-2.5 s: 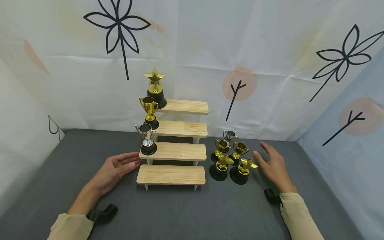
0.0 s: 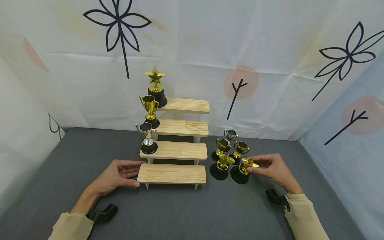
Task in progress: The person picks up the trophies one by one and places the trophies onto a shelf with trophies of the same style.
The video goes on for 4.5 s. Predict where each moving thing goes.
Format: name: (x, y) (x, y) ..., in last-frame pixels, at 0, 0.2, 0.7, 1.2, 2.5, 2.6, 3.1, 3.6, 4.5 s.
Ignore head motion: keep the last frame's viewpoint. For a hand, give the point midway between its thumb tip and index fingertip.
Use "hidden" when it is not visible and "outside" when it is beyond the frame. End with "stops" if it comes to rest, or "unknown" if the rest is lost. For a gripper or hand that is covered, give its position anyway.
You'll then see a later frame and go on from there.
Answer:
gold star trophy with black base: (244, 169) (244, 169) (248, 165) (256, 159) (258, 146) (256, 144) (245, 130) (234, 116) (212, 100)
right hand: (247, 166) (247, 166) (252, 160) (263, 154) (269, 139) (266, 136) (254, 121) (241, 106) (215, 89)

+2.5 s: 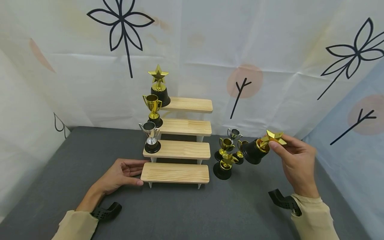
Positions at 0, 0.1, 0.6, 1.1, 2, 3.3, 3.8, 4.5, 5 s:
gold star trophy with black base: (262, 146) (260, 144) (249, 129) (238, 116) (215, 99) (196, 93) (190, 92) (185, 90) (182, 89)
right hand: (273, 139) (270, 136) (258, 121) (244, 105) (218, 88) (196, 81) (189, 80) (182, 78) (180, 78)

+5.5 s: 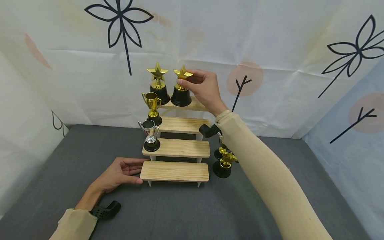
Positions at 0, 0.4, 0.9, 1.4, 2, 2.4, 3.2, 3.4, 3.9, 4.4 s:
right hand: (180, 76) (183, 74) (196, 78) (210, 85) (221, 101) (227, 115) (235, 136) (236, 141) (236, 149) (230, 154)

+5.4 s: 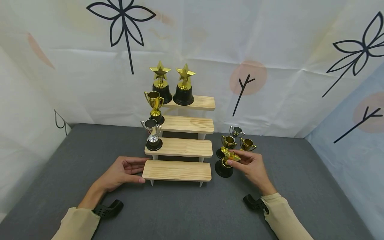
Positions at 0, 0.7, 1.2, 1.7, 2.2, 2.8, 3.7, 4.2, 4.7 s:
gold star trophy with black base: (227, 163) (228, 162) (230, 160) (233, 158) (237, 155) (241, 153) (244, 143) (238, 130) (230, 122)
right hand: (228, 157) (230, 157) (232, 155) (237, 153) (241, 149) (247, 148) (252, 137) (244, 123) (235, 113)

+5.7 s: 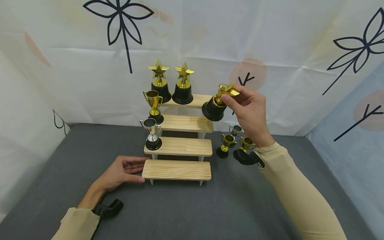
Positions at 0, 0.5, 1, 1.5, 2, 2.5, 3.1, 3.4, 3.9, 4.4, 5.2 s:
gold star trophy with black base: (219, 102) (213, 95) (210, 94) (209, 91) (207, 89) stops
right hand: (223, 91) (216, 85) (211, 82) (208, 79) (206, 77) (204, 76) (203, 78) (205, 78) (215, 78) (226, 89) (239, 115)

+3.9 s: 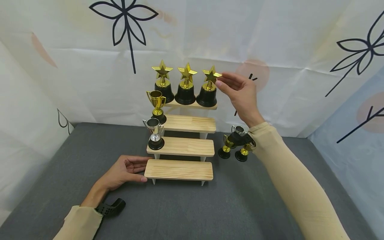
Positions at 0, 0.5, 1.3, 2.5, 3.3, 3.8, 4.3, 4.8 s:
right hand: (218, 78) (228, 90) (242, 116) (254, 132) (248, 139) (246, 143) stops

